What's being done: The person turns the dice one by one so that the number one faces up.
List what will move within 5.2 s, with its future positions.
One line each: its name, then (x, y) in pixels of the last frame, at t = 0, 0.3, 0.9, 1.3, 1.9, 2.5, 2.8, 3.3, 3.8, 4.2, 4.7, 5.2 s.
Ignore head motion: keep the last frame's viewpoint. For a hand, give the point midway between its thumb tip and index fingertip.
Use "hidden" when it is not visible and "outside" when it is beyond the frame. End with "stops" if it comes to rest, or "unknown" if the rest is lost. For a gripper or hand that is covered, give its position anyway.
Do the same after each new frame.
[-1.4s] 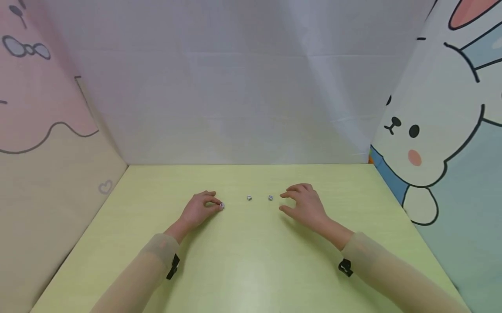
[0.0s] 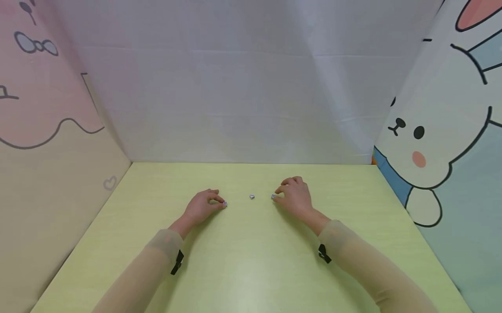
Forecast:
small white die: (273, 197) (273, 197) (273, 197) (285, 194) (295, 209) (292, 221) (291, 224) (292, 224) (293, 224) (292, 225) (292, 224) (290, 216)
right hand: (274, 196) (273, 196) (273, 197) (285, 195) (296, 212) (293, 223) (293, 225) (293, 225) (295, 225) (294, 225) (293, 226) (291, 218)

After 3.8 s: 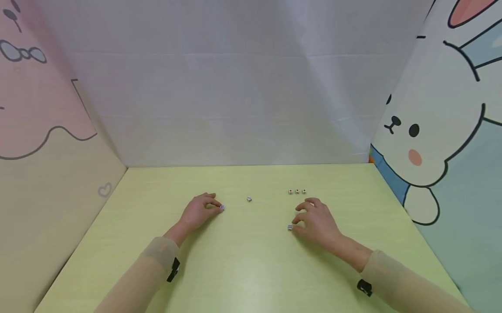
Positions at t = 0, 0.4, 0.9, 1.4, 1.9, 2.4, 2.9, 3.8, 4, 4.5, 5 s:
small white die: (290, 227) (290, 227) (290, 227) (287, 219) (285, 210) (284, 221) (284, 225) (289, 227) stops
right hand: (293, 227) (291, 228) (291, 228) (288, 221) (286, 212) (286, 222) (286, 226) (290, 230) (290, 228) (292, 225) (290, 228)

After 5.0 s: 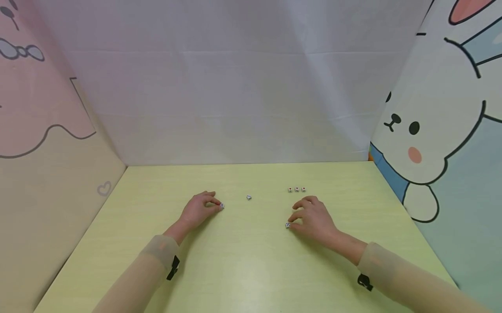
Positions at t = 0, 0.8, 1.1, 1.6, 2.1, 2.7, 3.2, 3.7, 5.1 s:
small white die: (288, 225) (287, 225) (287, 225) (286, 224) (285, 206) (286, 208) (286, 224) stops
right hand: (289, 226) (288, 227) (289, 227) (288, 224) (286, 209) (287, 211) (287, 225) stops

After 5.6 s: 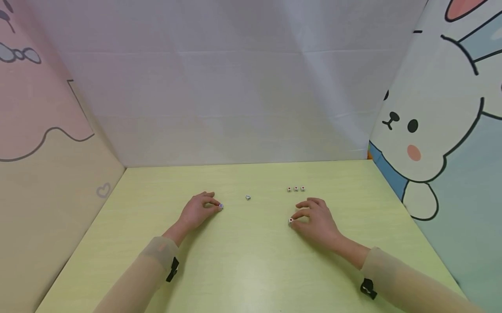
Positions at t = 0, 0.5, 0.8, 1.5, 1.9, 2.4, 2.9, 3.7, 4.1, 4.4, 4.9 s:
small white die: (291, 221) (305, 197) (311, 186) (315, 176) (314, 176) (312, 179) (312, 183) (310, 188) stops
right hand: (291, 222) (306, 199) (312, 189) (316, 177) (315, 177) (313, 180) (312, 183) stops

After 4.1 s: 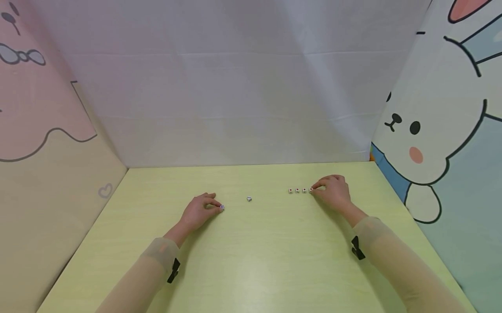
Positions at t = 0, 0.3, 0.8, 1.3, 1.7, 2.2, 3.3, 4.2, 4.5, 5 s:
right hand: (312, 190) (311, 190) (312, 188) (318, 179) (316, 190) (306, 209) (260, 195) (249, 197) stops

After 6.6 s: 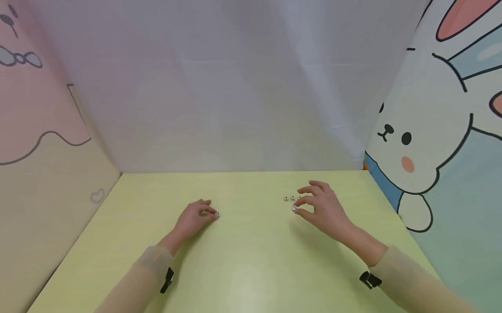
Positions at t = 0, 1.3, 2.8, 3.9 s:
small white die: (294, 208) (285, 232) (285, 233) (280, 210)
right hand: (294, 210) (285, 234) (286, 234) (280, 211)

